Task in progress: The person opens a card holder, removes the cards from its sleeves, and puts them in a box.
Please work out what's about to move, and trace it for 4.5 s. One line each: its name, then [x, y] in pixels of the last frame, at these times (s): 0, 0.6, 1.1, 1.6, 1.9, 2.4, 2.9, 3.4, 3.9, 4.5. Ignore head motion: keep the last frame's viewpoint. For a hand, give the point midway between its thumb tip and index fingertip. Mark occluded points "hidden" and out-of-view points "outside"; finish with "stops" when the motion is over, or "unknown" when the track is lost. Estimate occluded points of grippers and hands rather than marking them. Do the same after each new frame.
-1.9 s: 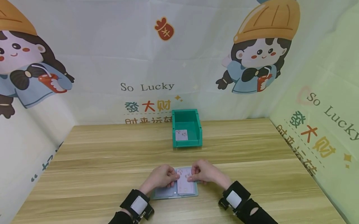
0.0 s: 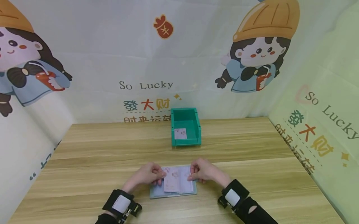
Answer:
pink patterned card: [172, 179] [168, 174] [176, 170] [182, 169] [186, 165] [188, 153] [186, 142] [184, 135] [182, 129] [181, 128]
left hand: [162, 173] [158, 168] [166, 165] [171, 164] [174, 166] [176, 170] stops
right hand: [186, 173] [186, 172] [184, 166] [183, 166] [186, 161] [188, 151] [186, 141] [184, 135] [181, 129] [180, 127]

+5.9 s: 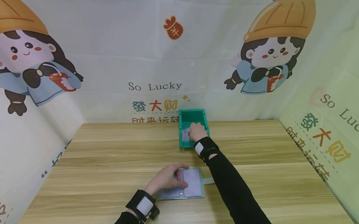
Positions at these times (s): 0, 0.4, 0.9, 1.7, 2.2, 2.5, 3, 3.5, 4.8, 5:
right hand: [186, 130] [186, 130] [185, 132] [187, 153] [187, 170] [188, 171] [189, 171] [190, 170] [192, 170] [188, 168]

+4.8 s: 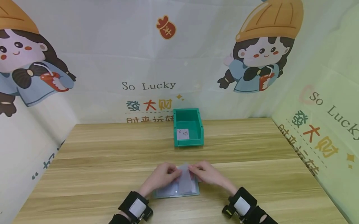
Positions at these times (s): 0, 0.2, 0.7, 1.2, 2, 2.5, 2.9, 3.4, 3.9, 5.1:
left hand: [176, 170] [177, 168] [172, 166] [164, 168] [176, 174] [175, 174] stops
right hand: [186, 168] [183, 167] [176, 169] [188, 172] [189, 175] stops

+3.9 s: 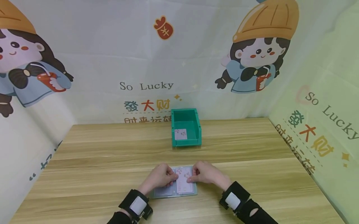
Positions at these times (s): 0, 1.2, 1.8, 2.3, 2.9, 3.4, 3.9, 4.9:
pink patterned card: [184, 180] [182, 180] [178, 180] [171, 179] [174, 173] [183, 170] [188, 160] [187, 135]
left hand: [173, 174] [170, 173] [167, 174] [162, 172] [165, 169] [172, 166] [177, 169] [178, 170]
right hand: [187, 175] [189, 175] [189, 175] [188, 175] [186, 169] [184, 168] [189, 158] [186, 136]

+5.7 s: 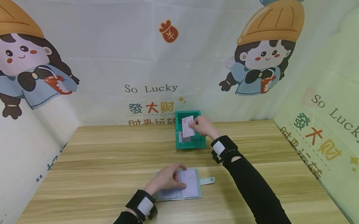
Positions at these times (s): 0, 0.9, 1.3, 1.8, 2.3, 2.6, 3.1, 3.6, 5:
pink patterned card: [188, 126] [185, 132] [184, 135] stops
right hand: [188, 127] [183, 130] [182, 133] [182, 131] [183, 130] [183, 132] [182, 135] [187, 145] [186, 169]

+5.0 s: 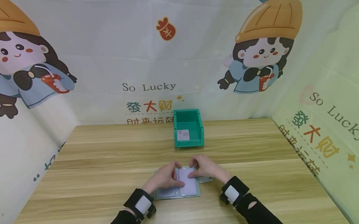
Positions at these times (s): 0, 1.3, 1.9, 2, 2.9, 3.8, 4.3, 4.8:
left hand: [178, 172] [177, 168] [177, 166] [177, 165] [164, 165] [175, 173] stops
right hand: [185, 168] [188, 170] [183, 166] [181, 166] [184, 172] [189, 175] stops

